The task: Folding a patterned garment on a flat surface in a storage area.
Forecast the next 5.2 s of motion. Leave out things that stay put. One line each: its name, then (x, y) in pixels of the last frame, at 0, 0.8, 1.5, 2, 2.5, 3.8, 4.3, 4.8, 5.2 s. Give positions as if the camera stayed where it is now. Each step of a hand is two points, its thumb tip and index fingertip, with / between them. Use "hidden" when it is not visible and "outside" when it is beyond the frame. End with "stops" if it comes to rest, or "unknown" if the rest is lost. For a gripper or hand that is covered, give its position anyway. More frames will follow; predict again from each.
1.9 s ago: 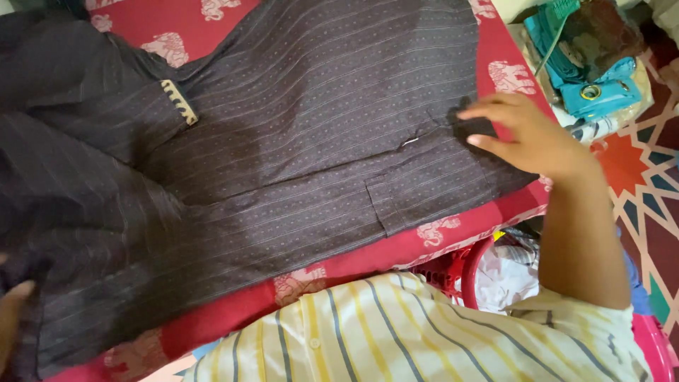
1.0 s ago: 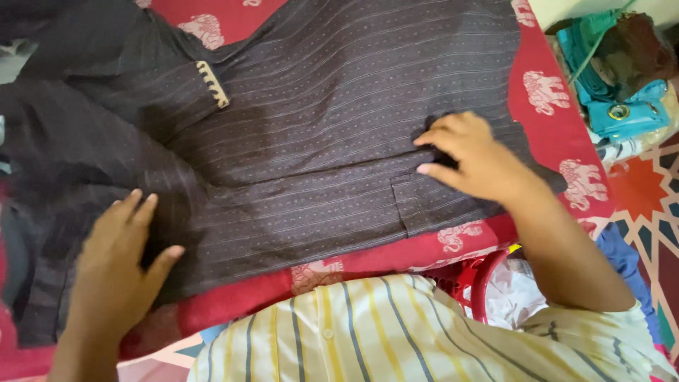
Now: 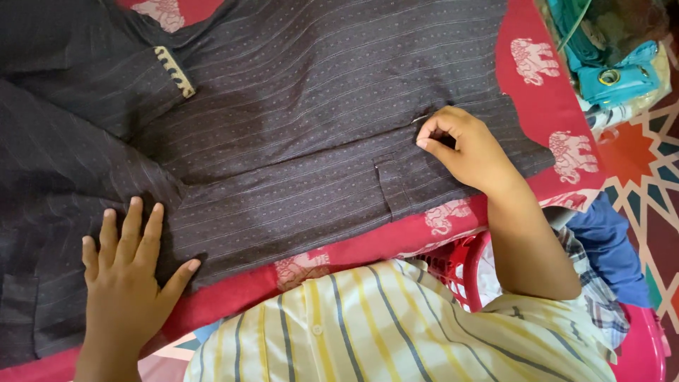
dark pinstriped shirt with gold embroidery: (249, 127) (269, 126) (280, 113) (287, 114) (280, 117) (266, 127) (266, 127) (225, 151) (219, 142)
left hand: (194, 264)/(158, 208) (342, 242)/(360, 201) (500, 154)/(498, 148) (523, 160)/(522, 159) (496, 225)/(528, 176) (347, 234)/(347, 172) (134, 270)/(70, 224) outside outside
right hand: (422, 141)/(423, 144) (508, 107)/(506, 108) (499, 105)/(507, 124) (582, 76)/(493, 98) (519, 106)/(521, 92) (363, 185)/(353, 129) (357, 184)/(346, 132) (356, 170)/(343, 120) (92, 128)/(77, 83)

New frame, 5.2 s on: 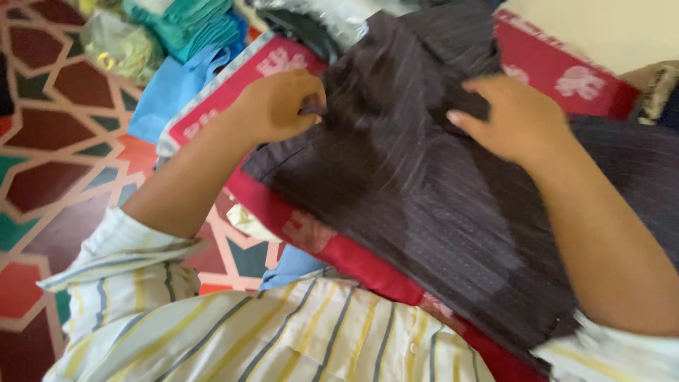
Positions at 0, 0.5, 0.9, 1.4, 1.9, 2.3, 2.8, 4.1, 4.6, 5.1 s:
dark pinstriped shirt with gold embroidery: (488, 191) (475, 194) (494, 198) (506, 204) (498, 200) (500, 201) (513, 198) (489, 223) (489, 215) (521, 202)
left hand: (318, 124)/(322, 108) (361, 150)/(353, 148) (347, 139)/(351, 136) (344, 136)/(355, 137) (336, 140)/(351, 121) (326, 129)/(338, 130) (323, 124)/(333, 128) (333, 167)/(335, 156) (326, 153)/(326, 152) (327, 167)/(318, 150)
right hand: (453, 118)/(469, 89) (424, 52)/(420, 43) (440, 105)/(442, 83) outside outside (644, 323)/(646, 314) (671, 357)/outside (442, 159)/(441, 155) (464, 135)/(467, 124) (523, 229)/(531, 210)

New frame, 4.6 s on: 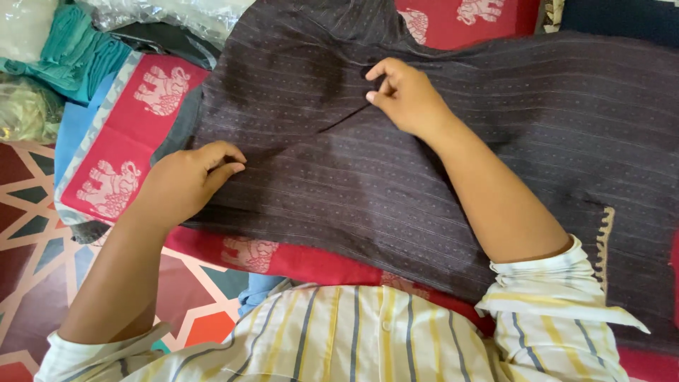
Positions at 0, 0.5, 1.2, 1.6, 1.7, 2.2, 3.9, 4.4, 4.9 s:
dark pinstriped shirt with gold embroidery: (419, 164) (441, 143) (440, 141) (434, 139) (434, 139) (427, 161) (413, 163) (394, 184) (394, 181)
left hand: (238, 166)/(240, 164) (248, 178)/(234, 164) (227, 165)/(220, 159) (284, 201)/(304, 160) (269, 171)/(292, 129) (262, 1)/outside outside (199, 73)/(206, 65) (185, 78)/(205, 71)
right hand: (368, 95)/(367, 83) (447, 170)/(449, 149) (628, 205)/(654, 186) (524, 245)/(546, 193) (536, 237)/(543, 195) (647, 67)/(666, 31) unknown

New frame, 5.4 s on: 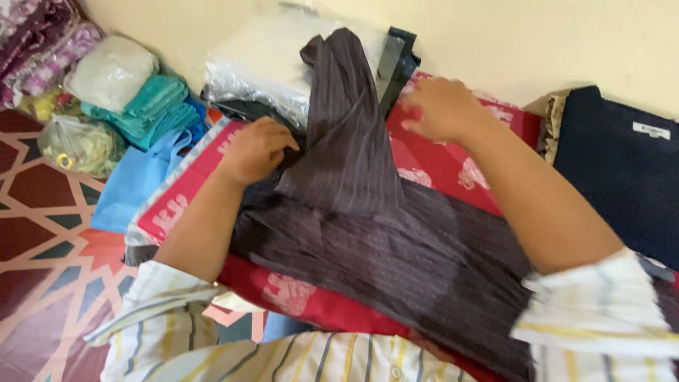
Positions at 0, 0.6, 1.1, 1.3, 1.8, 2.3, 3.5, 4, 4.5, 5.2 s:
dark pinstriped shirt with gold embroidery: (403, 249) (356, 235) (396, 239) (409, 243) (431, 261) (452, 275) (433, 279) (436, 277) (436, 278) (441, 276)
left hand: (285, 149)/(295, 150) (281, 150)/(286, 150) (274, 147)/(289, 147) (278, 146)/(290, 145) (280, 153)/(300, 143) (307, 289)/(340, 265) (362, 204)/(354, 203) (366, 205)/(359, 203) (366, 212)/(360, 207) (359, 203)/(357, 198)
right hand: (403, 125)/(409, 110) (314, 62)/(309, 58) (341, 54)/(336, 29) (406, 79)/(393, 57) outside/(446, 364) outside/(521, 371) (641, 334)/(650, 326) (618, 348)/(615, 341) (566, 328)/(597, 329) outside

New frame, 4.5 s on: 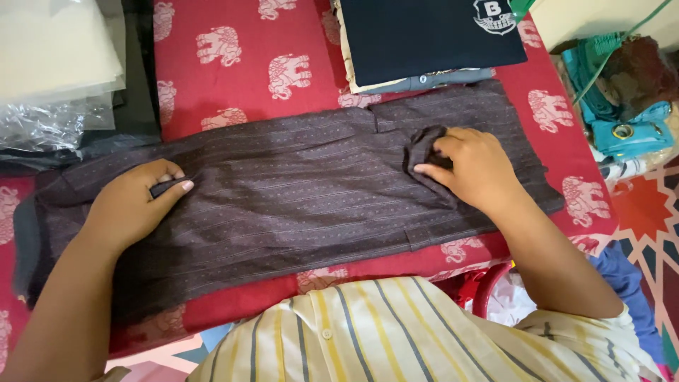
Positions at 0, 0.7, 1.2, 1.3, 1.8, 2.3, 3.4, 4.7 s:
dark pinstriped shirt with gold embroidery: (308, 196) (303, 195) (305, 198) (304, 199) (307, 198) (305, 193) (305, 193) (278, 220)
left hand: (188, 185)/(183, 183) (171, 182)/(171, 175) (170, 182)/(165, 182) (173, 190)/(169, 186) (166, 169)/(157, 173) (219, 201)/(188, 154) (155, 235)/(109, 186) (62, 309)/(58, 330)
right hand: (417, 170)/(439, 154) (490, 134)/(513, 123) (490, 125)/(489, 108) (490, 149)/(476, 128) (509, 112)/(503, 99) (461, 142)/(469, 95) (418, 189)/(419, 134) (67, 193)/(31, 217)

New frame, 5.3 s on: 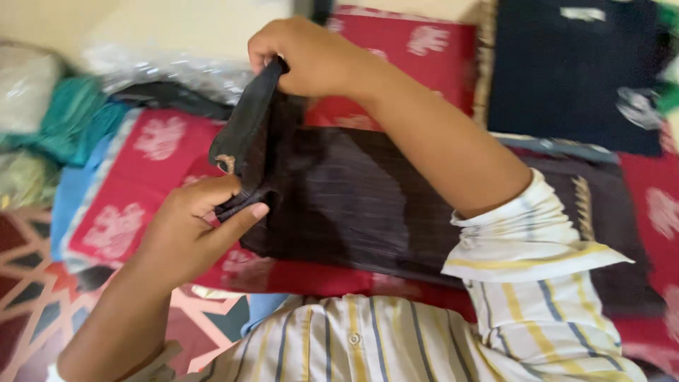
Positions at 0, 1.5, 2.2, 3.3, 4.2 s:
dark pinstriped shirt with gold embroidery: (393, 202) (514, 226) (535, 217) (523, 224) (526, 220)
left hand: (262, 207)/(242, 217) (462, 248)/(491, 223) (430, 280)/(427, 274) (432, 237)/(453, 176) (439, 183)/(425, 166)
right hand: (284, 74)/(264, 77) (608, 220)/(619, 182) (516, 263)/(524, 263) (493, 237)/(514, 186) (644, 240)/outside

